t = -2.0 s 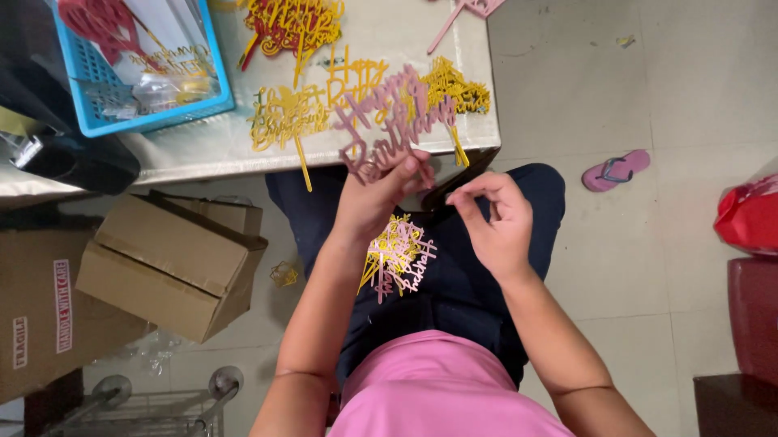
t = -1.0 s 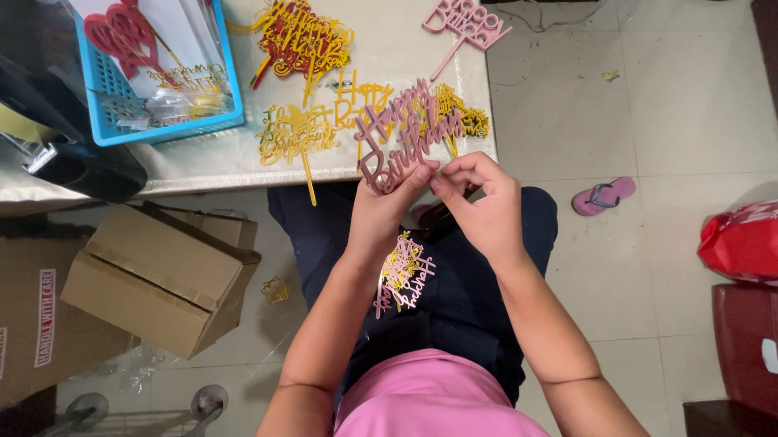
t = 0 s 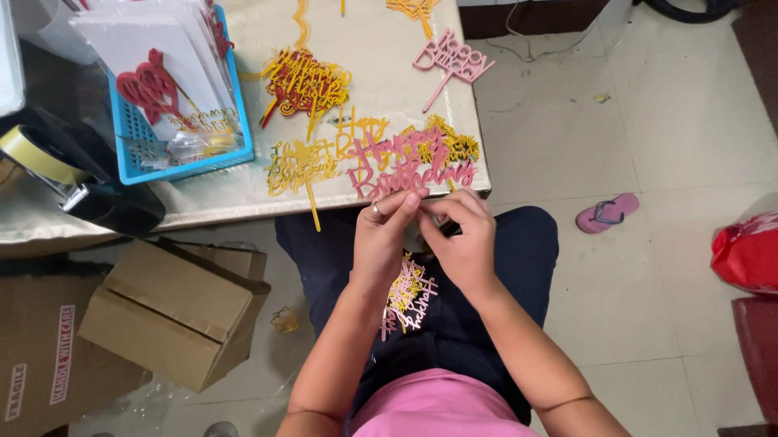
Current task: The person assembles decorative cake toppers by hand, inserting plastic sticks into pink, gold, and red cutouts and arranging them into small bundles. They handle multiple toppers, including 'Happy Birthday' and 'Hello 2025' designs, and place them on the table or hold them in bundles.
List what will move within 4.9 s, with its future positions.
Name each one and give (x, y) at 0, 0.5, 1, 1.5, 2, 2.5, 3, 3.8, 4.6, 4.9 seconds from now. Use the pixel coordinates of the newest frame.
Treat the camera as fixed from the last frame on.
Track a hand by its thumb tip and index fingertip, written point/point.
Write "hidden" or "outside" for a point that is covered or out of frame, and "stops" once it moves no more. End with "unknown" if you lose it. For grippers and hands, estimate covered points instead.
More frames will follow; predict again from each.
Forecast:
pink Happy Birthday topper: (407, 165) (417, 196) (395, 170) (406, 185) (416, 159) (464, 36) (451, 61) stops
bundle of pink and gold toppers: (408, 295) (408, 295) (408, 295) (408, 295) (408, 295) (408, 295) (408, 295) (377, 274) (368, 287) (354, 290)
left hand: (413, 198)/(424, 196) (417, 225)/(427, 222) (403, 206)/(408, 196) (410, 218)/(414, 210) (416, 215)/(417, 200) (365, 258)/(372, 244) (365, 258)/(370, 245) (360, 283)/(344, 295) (380, 300)/(379, 299) (378, 295)/(374, 298)
right hand: (421, 215)/(426, 209) (436, 221)/(432, 239) (409, 228)/(427, 205) (415, 229)/(420, 229) (427, 219)/(428, 225) (443, 65)/(445, 78) (449, 89)/(446, 105) (424, 265)/(427, 240) (418, 275)/(425, 257) (404, 280)/(408, 259)

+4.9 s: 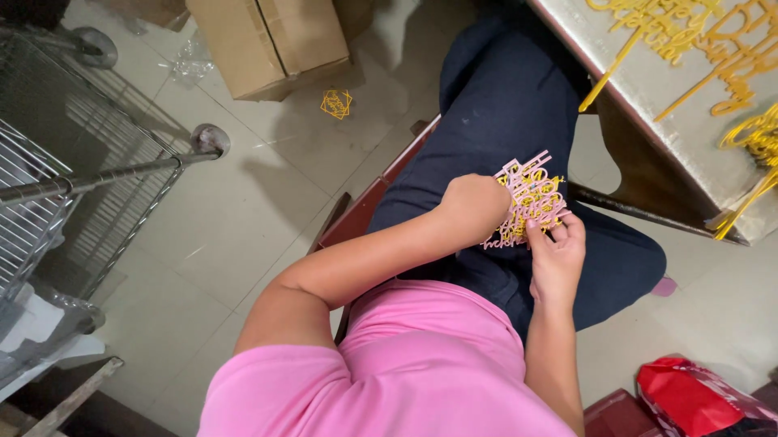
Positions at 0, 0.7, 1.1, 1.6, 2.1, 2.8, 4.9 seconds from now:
bundle of pink and gold toppers: (525, 203) (532, 198) (546, 203) (552, 217) (550, 219) (562, 237) (514, 204)
left hand: (500, 213)/(492, 211) (487, 206)/(481, 206) (518, 203)/(491, 197) (529, 185)/(511, 169) (518, 184)/(509, 166) (519, 228)/(536, 182) (493, 212)/(501, 207)
right hand: (534, 222)/(555, 207) (541, 205)/(546, 198) (533, 199)/(539, 194) (531, 206)/(535, 196) (531, 209)/(542, 194) (541, 231)/(552, 209) unknown

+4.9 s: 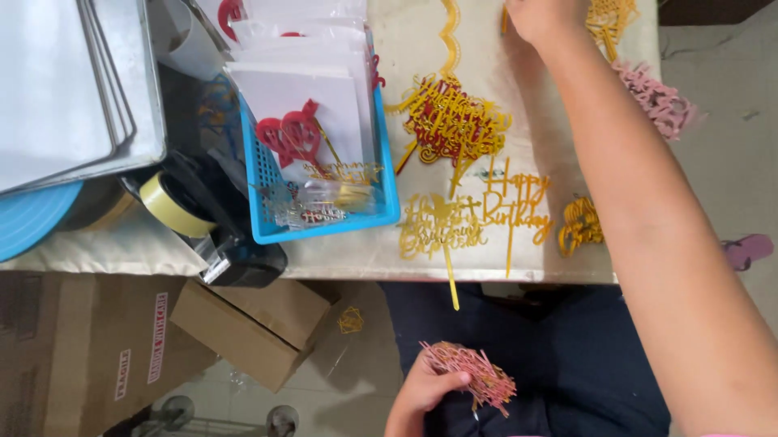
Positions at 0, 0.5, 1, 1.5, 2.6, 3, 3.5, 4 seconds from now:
gold Happy Birthday topper: hidden (485, 47) (533, 56) (522, 202) (512, 203) (502, 206) stops
bundle of red and gold toppers: (453, 121) (453, 121) (453, 121) (453, 121) (453, 121) (453, 121) (450, 125) (434, 130)

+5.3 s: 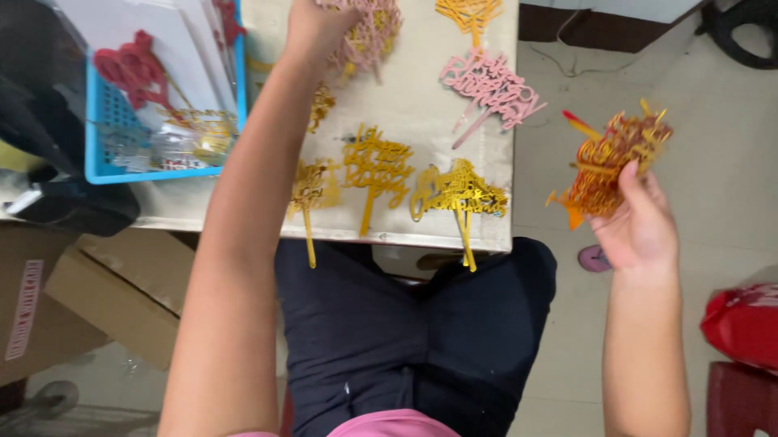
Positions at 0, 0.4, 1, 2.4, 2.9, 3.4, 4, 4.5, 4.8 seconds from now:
bundle of pink and gold toppers: (362, 30) (384, 53) (384, 53) hidden hidden hidden hidden hidden hidden
bundle of red and gold toppers: (614, 164) (590, 187) (532, 259) (481, 268) (482, 275) (497, 295) (482, 288) (495, 289) (490, 287)
right hand: (634, 163)/(621, 145) (604, 188)/(602, 167) (535, 246)/(545, 206) (497, 291)/(492, 273) (499, 301)/(498, 281) (511, 309)/(510, 286) (549, 337)/(554, 311) (530, 306)/(535, 290) (530, 298)/(532, 286)

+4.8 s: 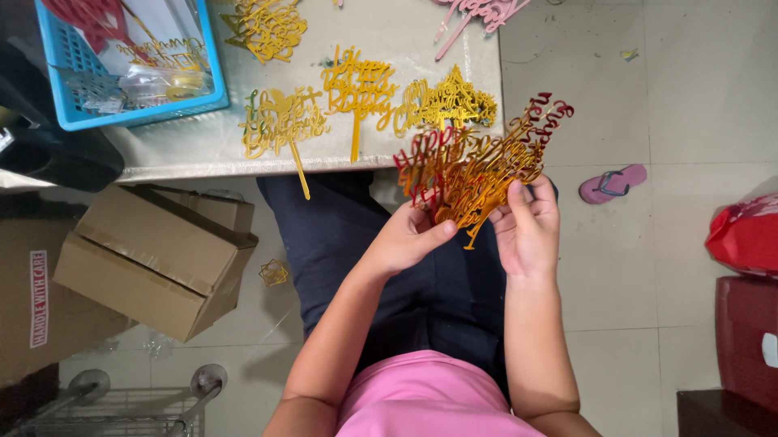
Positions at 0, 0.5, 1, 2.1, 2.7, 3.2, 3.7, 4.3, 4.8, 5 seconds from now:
bundle of red and gold toppers: (474, 172) (439, 163) (414, 156) (452, 166) (452, 168) (452, 176) (377, 159) (303, 168) (341, 182) (373, 174)
gold Happy New Year topper: hidden hidden hidden hidden hidden (533, 165) (508, 126) (268, 24) stops
left hand: (453, 214)/(464, 197) (427, 183)/(432, 180) (408, 178)/(417, 182) (442, 208)/(464, 211) (443, 211)/(463, 216) (442, 220)/(466, 223) (386, 205)/(396, 223) (313, 199)/(320, 230) (368, 206)/(362, 229) (380, 204)/(379, 218)
right hand: (517, 185)/(518, 174) (517, 171)/(519, 158) (496, 177)/(493, 161) (478, 181)/(491, 155) (491, 172)/(498, 152) (545, 165)/(541, 151) (531, 121)/(548, 99) (300, 4)/outside (343, 168)/(317, 133) (370, 161)/(367, 130)

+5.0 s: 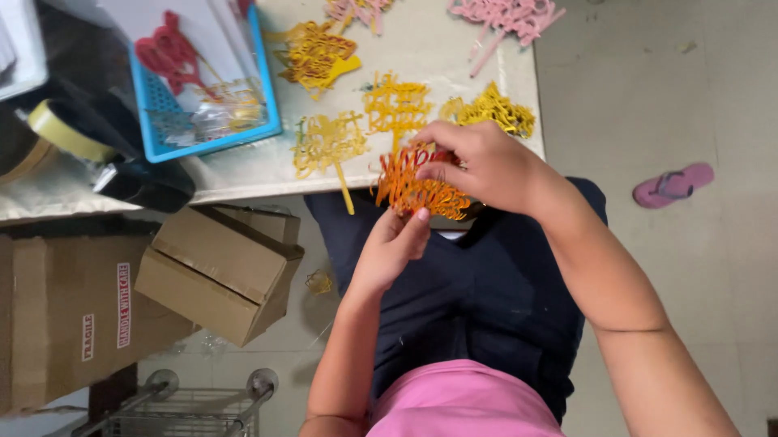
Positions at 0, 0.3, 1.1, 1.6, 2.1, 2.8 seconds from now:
bundle of red and gold toppers: (422, 185) (464, 185) (541, 249) hidden hidden (551, 171)
small red lettered topper: hidden hidden (519, 154) (519, 154) (537, 145) (574, 159)
left hand: (427, 212)/(427, 226) (451, 216)/(456, 232) (538, 271)/(533, 273) unknown
right hand: (420, 172)/(417, 144) (569, 130)/(551, 135) (546, 138)/(551, 139) (513, 161)/(510, 143) (516, 156)/(519, 148) (564, 173)/(568, 169)

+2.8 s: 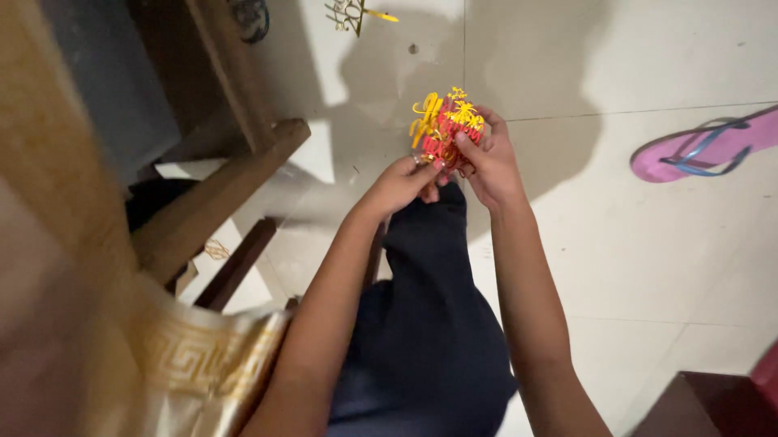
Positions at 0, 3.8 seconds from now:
bundle of red and gold toppers: (445, 127) (559, 62)
right hand: (462, 133)/(474, 109) (572, 52)/(570, 52)

